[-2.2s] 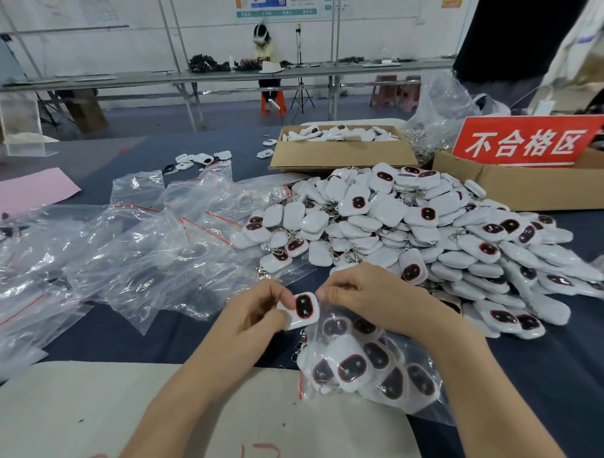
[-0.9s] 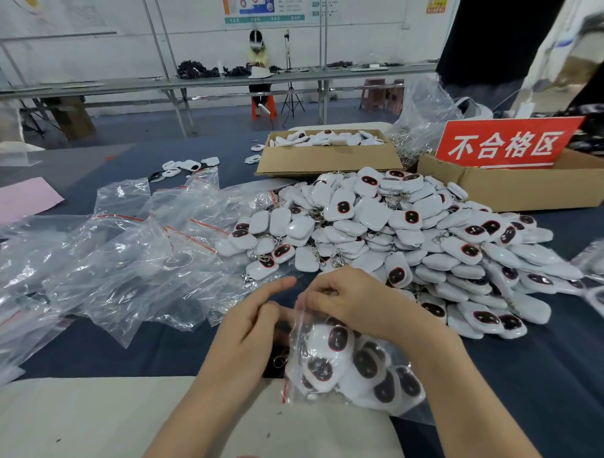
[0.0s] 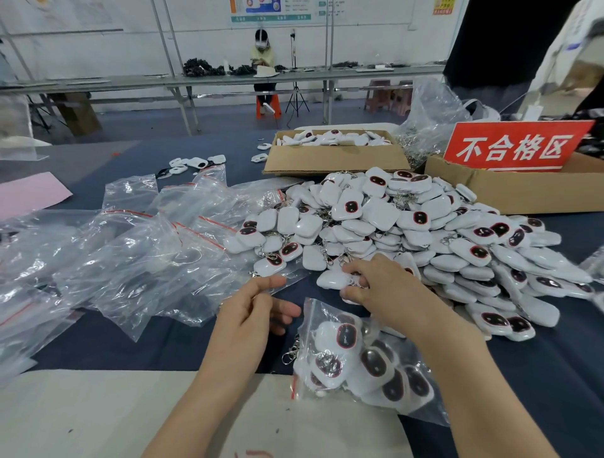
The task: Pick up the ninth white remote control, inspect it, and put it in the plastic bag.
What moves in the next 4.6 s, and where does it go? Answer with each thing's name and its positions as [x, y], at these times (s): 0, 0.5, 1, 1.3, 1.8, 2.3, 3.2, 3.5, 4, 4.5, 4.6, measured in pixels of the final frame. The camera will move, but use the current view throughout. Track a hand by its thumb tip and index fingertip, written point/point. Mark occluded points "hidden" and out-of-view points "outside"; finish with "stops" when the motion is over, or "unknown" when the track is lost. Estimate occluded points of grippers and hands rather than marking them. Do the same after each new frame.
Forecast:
white remote control with dark red button panel: [340, 337] [340, 337] [340, 337] [340, 337] [340, 337] [340, 337] [340, 337] [340, 337] [365, 348] hidden hidden
white remote control with dark red button panel: [335, 279] [274, 273] [279, 277] [278, 277] [279, 271] [279, 277] [284, 275] [276, 295] [328, 320] hidden hidden
clear zip bag full of remotes: [366, 363] [366, 363] [366, 363] [366, 363] [366, 363] [366, 363] [366, 363] [366, 363] [369, 364] [356, 298] [354, 285]
left hand: [262, 299]/[285, 284] [272, 273]/[284, 274] [280, 280]/[292, 274] [283, 283]/[294, 274] [284, 285]/[280, 249] [283, 287]/[287, 253] [263, 273]/[279, 265] [252, 278]/[274, 278] [306, 288]/[312, 314] [280, 314]/[280, 285] [271, 310]/[264, 283]
right hand: [339, 287]/[338, 262] [290, 274]/[317, 304] [287, 276]/[282, 268] [285, 274]/[278, 264] [286, 265]/[283, 261] [288, 275]/[284, 267] [284, 264]/[278, 257] [309, 257]/[301, 257] [311, 295]/[342, 320] [365, 230]/[356, 249] [381, 217]/[364, 231]

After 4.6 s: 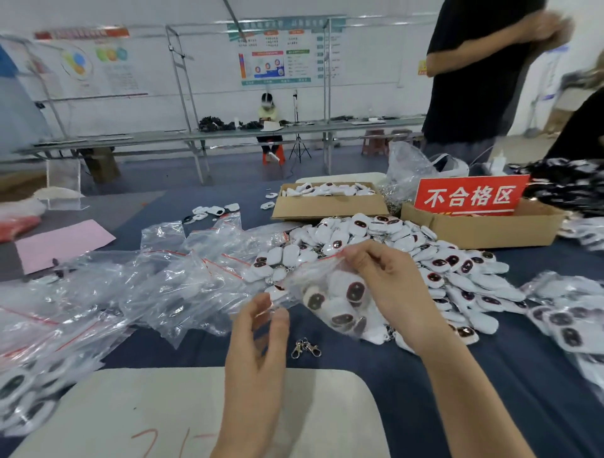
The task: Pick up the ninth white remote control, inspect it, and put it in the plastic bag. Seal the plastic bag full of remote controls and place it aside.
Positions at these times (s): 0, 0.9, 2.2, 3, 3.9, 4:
clear zip bag full of remotes: [336, 297] [307, 370] [337, 384] [311, 387] [532, 318] outside
left hand: [281, 307]/[277, 292] [256, 300]/[263, 305] [297, 328]/[292, 329] [284, 324]/[268, 327] [333, 310]/[329, 323] [342, 313]/[341, 323]
right hand: [348, 250]/[336, 258] [351, 284]/[339, 297] [359, 301]/[353, 308] [323, 311]/[316, 315] [572, 236]/[570, 251] outside

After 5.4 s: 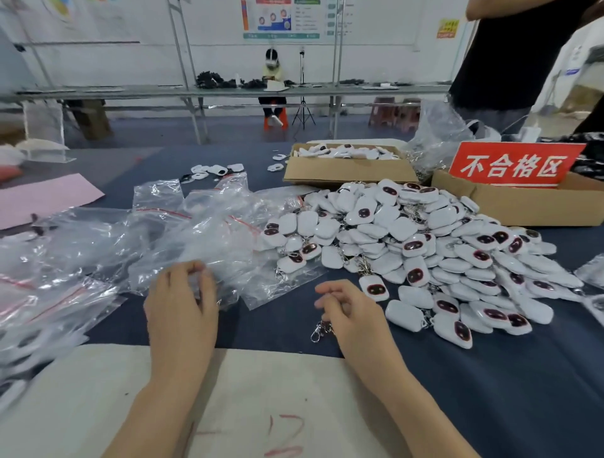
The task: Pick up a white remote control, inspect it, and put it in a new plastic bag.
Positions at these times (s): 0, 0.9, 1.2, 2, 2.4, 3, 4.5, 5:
clear zip bag with red strip: [189, 257] [341, 274] [369, 351] [427, 388] stops
white remote control with dark red button panel: [374, 288] [374, 288] [374, 288] [374, 289] [349, 267] [330, 276] [350, 288] [348, 283]
left hand: [205, 275]/[202, 270] [315, 298]/[328, 299] [365, 330]/[370, 358] [376, 299]/[382, 269] [327, 259]/[344, 283] [333, 276]/[349, 288] [352, 297]/[363, 282] [346, 290]/[350, 272]
right hand: [328, 298]/[315, 293] [346, 294]/[365, 275] [409, 289]/[397, 252] [413, 263]/[396, 253] [355, 270]/[355, 253] [333, 306]/[336, 293] [356, 280]/[349, 280] [354, 279]/[350, 267]

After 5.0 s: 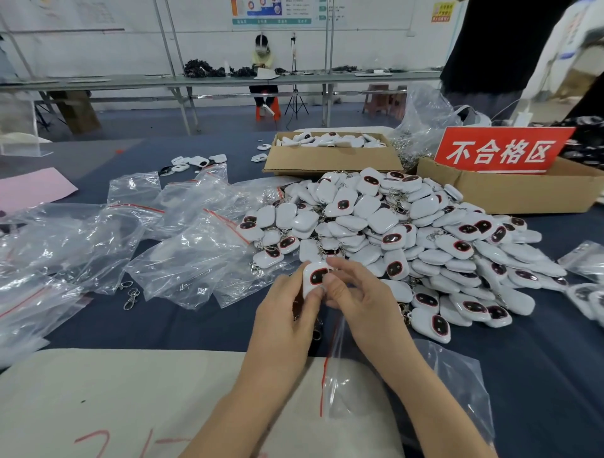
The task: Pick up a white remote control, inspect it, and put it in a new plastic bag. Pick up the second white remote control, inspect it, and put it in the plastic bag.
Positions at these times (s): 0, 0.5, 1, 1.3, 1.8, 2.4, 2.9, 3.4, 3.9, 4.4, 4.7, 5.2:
clear zip bag with red strip: [402, 385] [402, 385] [402, 385] [402, 385] [402, 385] [390, 391] [383, 380] [396, 367] [395, 378] stops
white remote control with dark red button panel: [317, 279] [325, 277] [318, 279] [319, 274] [320, 279] [305, 337] [340, 345] [417, 412] [417, 412] [417, 412] [417, 412] hidden
white remote control with dark red button panel: [396, 291] [396, 291] [396, 291] [396, 291] [396, 291] [396, 291] [396, 291] [396, 291] [396, 291] [396, 291] [381, 287] [308, 275]
left hand: [317, 286]/[322, 266] [325, 299]/[318, 256] [303, 284]/[323, 273] [309, 284]/[321, 266] [305, 274]/[317, 265] [299, 314]/[299, 338] [339, 320]/[336, 323] [354, 305]/[357, 285] [300, 289]/[312, 294] [303, 291]/[314, 295] [304, 292]/[314, 296] [309, 279]/[318, 265]
right hand: [325, 274]/[322, 261] [325, 278]/[310, 274] [327, 273]/[319, 282] [329, 273]/[321, 255] [331, 269]/[325, 275] [324, 302]/[321, 299] [331, 288]/[324, 283] [345, 271]/[339, 268] [366, 289]/[369, 271] [368, 288]/[375, 256] [375, 278]/[386, 248] [322, 279]/[312, 263]

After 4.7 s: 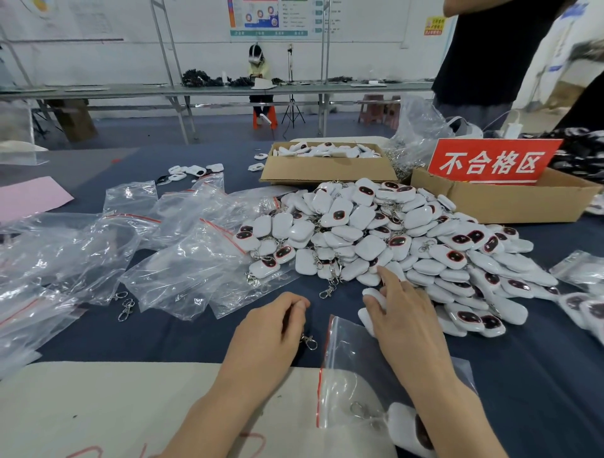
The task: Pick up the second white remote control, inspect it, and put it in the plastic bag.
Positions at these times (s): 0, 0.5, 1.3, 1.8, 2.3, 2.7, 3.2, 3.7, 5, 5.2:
white remote control with dark red button panel: [377, 298] [300, 288] [304, 292] [304, 292] [302, 293] [303, 298] [303, 296] [298, 297] [298, 294] [293, 291]
left hand: [300, 302]/[310, 306] [305, 290]/[314, 276] [308, 292]/[317, 282] [311, 294]/[316, 282] [315, 301]/[317, 281] [313, 300]/[319, 295] [307, 298]/[311, 291] [291, 289]/[304, 288] [294, 288]/[304, 278] [291, 294]/[293, 275]
right hand: [371, 288]/[381, 258] [318, 289]/[309, 273] [317, 289]/[311, 279] [318, 288]/[314, 278] [319, 290]/[313, 280] [306, 301]/[301, 286] [320, 293]/[313, 286] [323, 295]/[307, 288] [313, 296]/[306, 289] [304, 303]/[304, 271]

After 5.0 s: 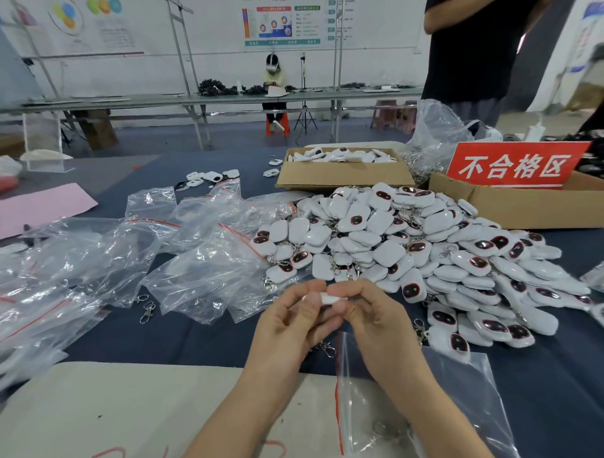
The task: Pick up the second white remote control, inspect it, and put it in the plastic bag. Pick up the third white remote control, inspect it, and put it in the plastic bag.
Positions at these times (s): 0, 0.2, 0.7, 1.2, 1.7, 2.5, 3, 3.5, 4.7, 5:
white remote control with dark red button panel: [327, 299] [320, 295] [327, 292] [327, 291] [326, 301] [333, 368] [377, 373] [416, 408] hidden hidden
white remote control with dark red button panel: hidden hidden hidden hidden hidden hidden hidden hidden [352, 299] [327, 301]
left hand: [314, 293]/[324, 284] [310, 300]/[312, 280] [329, 311]/[320, 271] [326, 304]/[321, 282] [321, 306]/[320, 293] [325, 370]/[348, 354] [339, 361]/[356, 322] [308, 332]/[328, 314] [348, 316]/[343, 273] [330, 306]/[327, 291]
right hand: [333, 302]/[327, 294] [324, 308]/[324, 276] [336, 310]/[334, 283] [330, 295]/[336, 280] [330, 304]/[335, 296] [336, 333]/[328, 321] [346, 311]/[341, 312] [343, 306]/[335, 307] [354, 285]/[342, 294] [344, 291]/[331, 295]

